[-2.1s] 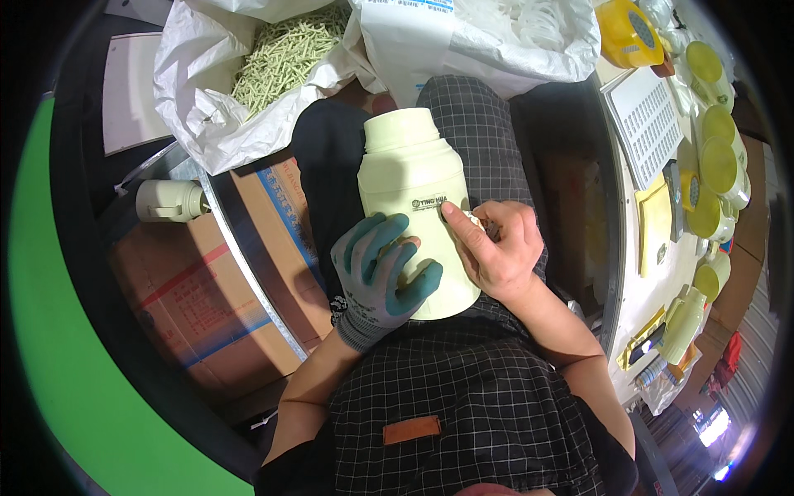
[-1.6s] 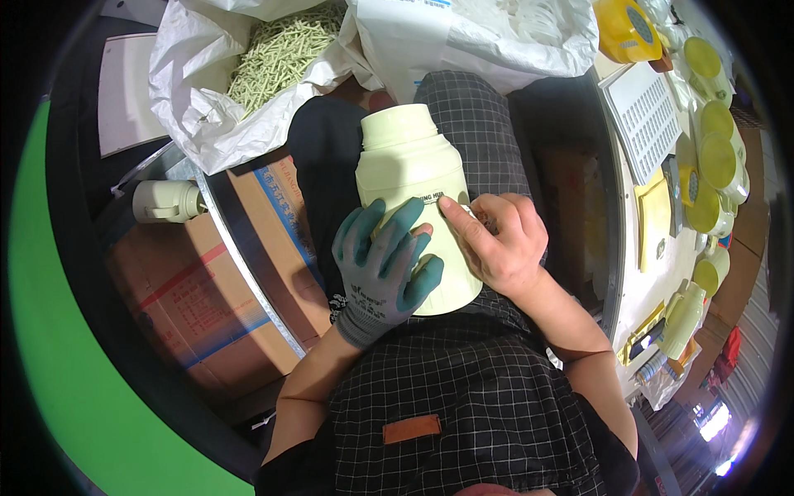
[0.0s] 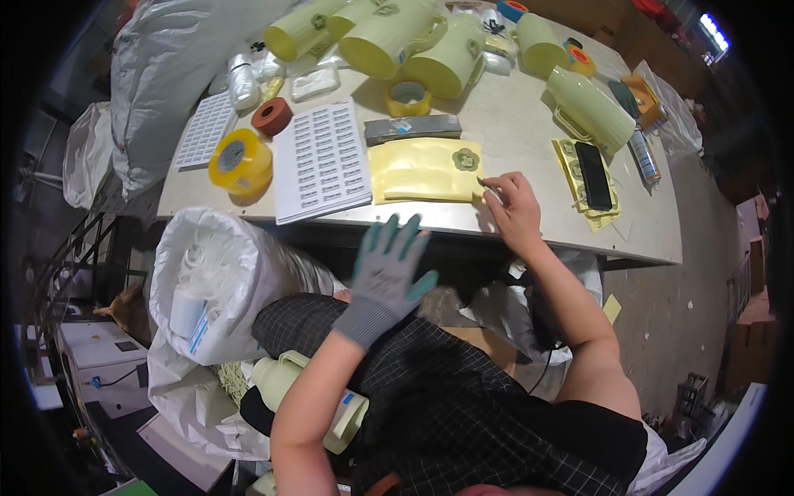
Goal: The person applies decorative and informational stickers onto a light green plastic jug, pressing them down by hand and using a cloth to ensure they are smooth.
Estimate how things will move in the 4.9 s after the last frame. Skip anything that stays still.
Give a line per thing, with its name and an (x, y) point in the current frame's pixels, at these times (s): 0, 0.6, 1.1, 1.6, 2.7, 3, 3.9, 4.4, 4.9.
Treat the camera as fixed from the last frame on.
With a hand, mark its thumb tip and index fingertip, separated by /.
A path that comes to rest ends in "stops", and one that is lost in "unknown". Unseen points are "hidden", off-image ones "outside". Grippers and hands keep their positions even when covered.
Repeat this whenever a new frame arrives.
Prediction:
light green plastic jug: (304, 397) (304, 397) (304, 397) (304, 397) (306, 408) (311, 402) (298, 395) (504, 61) (536, 87)
small knife with wrapped handle: (485, 185) (479, 181) (471, 172) (482, 147) (331, 380) (333, 383) (324, 386) (540, 72) (495, 143)
green flower-shaped sticker: (465, 159) (465, 159) (467, 160) (467, 131) (307, 419) (309, 417) (276, 391) (519, 35) hidden
left hand: (433, 274)/(422, 229) (476, 238)/(468, 199) (477, 237)/(470, 199) (482, 248)/(467, 198) (307, 422)/(310, 421) (311, 418)/(313, 416) (320, 428)/(328, 437) (317, 429)/(323, 437) (315, 430)/(322, 441)
right hand: (487, 196)/(487, 185) (484, 188)/(484, 181) (482, 180)/(475, 169) (488, 164)/(476, 142) (330, 392)/(307, 377) (332, 397)/(309, 380) (335, 381)/(306, 384) (523, 82)/(536, 61) (485, 149)/(495, 128)

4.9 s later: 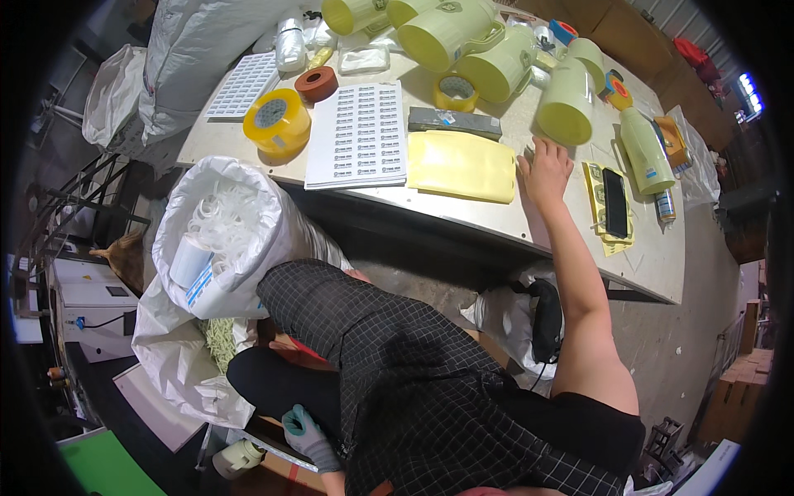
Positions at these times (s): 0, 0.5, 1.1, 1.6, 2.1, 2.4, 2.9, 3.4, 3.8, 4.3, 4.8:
light green plastic jug: (237, 459) (237, 459) (237, 459) (237, 459) (237, 459) (243, 460) (223, 457) (298, 390) (270, 395) (273, 395) (275, 401)
small knife with wrapped handle: (528, 154) (553, 159) stops
yellow sticker backing sheet: (464, 166) (459, 162) (422, 275) hidden hidden hidden hidden hidden hidden hidden hidden
small green plastic stick: hidden hidden hidden hidden hidden hidden hidden (307, 398) (304, 388) (330, 384) hidden
left hand: (298, 406)/(302, 418) (298, 404)/(299, 414) (298, 411)/(300, 418) (304, 401)/(299, 405) (253, 426)/(254, 430) (248, 457)/(267, 475) (241, 478)/(233, 480) (280, 383)/(274, 367) (323, 385)/(287, 382) (329, 385)/(311, 382) (332, 406)/(319, 406)
right hand: (518, 158)/(532, 139) (477, 196)/(470, 173) (442, 270)/(435, 267) (417, 268)/(414, 264) (324, 311)/(303, 302) (325, 313)/(305, 302) (297, 368)/(266, 348) (333, 385)/(340, 407) (321, 393)/(278, 359) (315, 394)/(278, 368) (329, 407)/(285, 400)

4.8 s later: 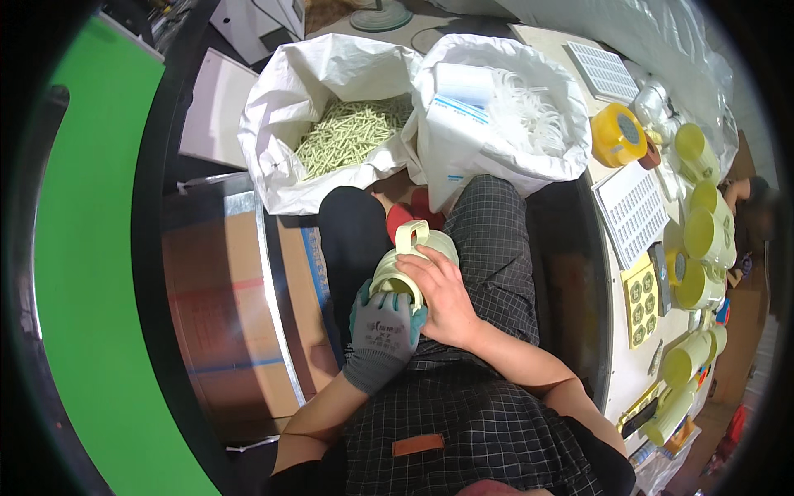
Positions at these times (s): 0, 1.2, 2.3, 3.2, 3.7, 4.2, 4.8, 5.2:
light green plastic jug: (412, 267) (478, 281) (449, 263) (450, 261) (471, 269) (453, 267) stops
translucent white plastic ring: hidden (499, 116) (445, 269) (448, 272) stops
barcode label roll with trailing strip: (459, 122) (459, 122) (459, 122) (459, 122) (459, 122) (458, 141) (455, 139) (455, 123)
small blue and white barcode sticker: hidden hidden hidden hidden hidden hidden (464, 212) (431, 215)
left hand: (417, 316)/(405, 303) (478, 313)/(471, 259) (447, 300)/(439, 278) (437, 258)/(441, 243) (423, 210)/(403, 147) (418, 205)/(428, 190) (455, 217)/(451, 205) (423, 224)/(419, 219)
right hand: (413, 314)/(399, 269) (495, 114)/(497, 115) (458, 319)/(461, 287) (430, 305)/(442, 279) (461, 316)/(478, 278) (471, 230)/(483, 204) (468, 212)/(463, 216) (503, 189)/(506, 181)

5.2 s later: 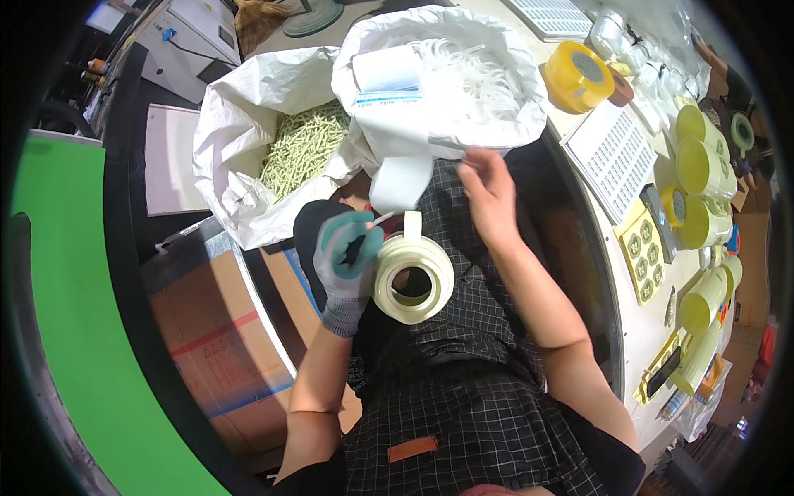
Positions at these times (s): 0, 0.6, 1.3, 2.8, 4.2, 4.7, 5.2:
light green plastic jug: (412, 277) (415, 281) (406, 289) (413, 248) (413, 248) (413, 268) (415, 266)
small knife with wrapped handle: (671, 305) (671, 305) (671, 305) (677, 299) (581, 156) (455, 266) (453, 267)
small blue and white barcode sticker: (382, 218) (362, 260) (357, 275) hidden hidden hidden hidden
clear sticker with black logo: hidden hidden hidden hidden (573, 143) (418, 258) (416, 261)
left hand: (377, 230)/(370, 226) (343, 268)/(340, 258) (346, 284)/(337, 280) (564, 250)/(577, 201) (560, 311)/(563, 281) (440, 311)/(430, 295) (445, 313)/(429, 294)
right hand: (459, 167)/(462, 156) (458, 351)/(481, 266) (451, 346)/(464, 284) (671, 303)/(682, 295) (586, 180)/(585, 157) (444, 273)/(428, 257) (432, 283)/(425, 259)

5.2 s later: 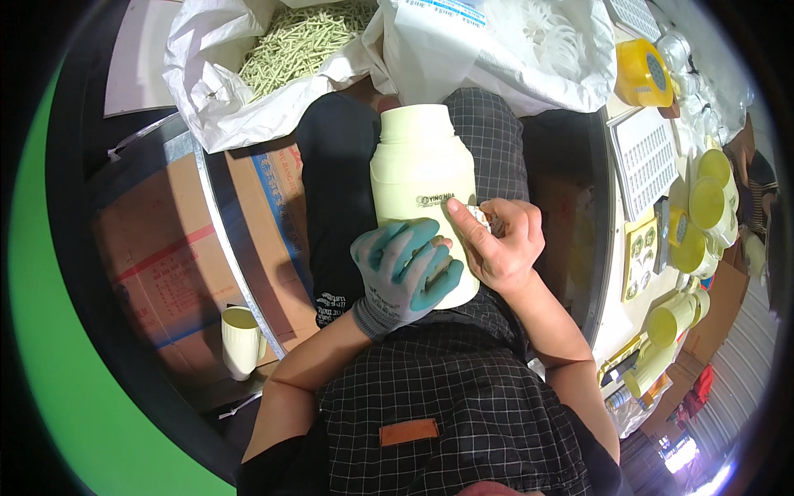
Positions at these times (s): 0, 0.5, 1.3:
small knife with wrapped handle: (478, 217) (474, 211) (485, 265)
clear sticker with black logo: (434, 200) (430, 197) (447, 159)
left hand: (449, 264)/(440, 241) (443, 253)/(433, 225) (376, 230)/(375, 192)
right hand: (446, 229)/(450, 201) (458, 220)/(446, 199) (467, 253)/(486, 227)

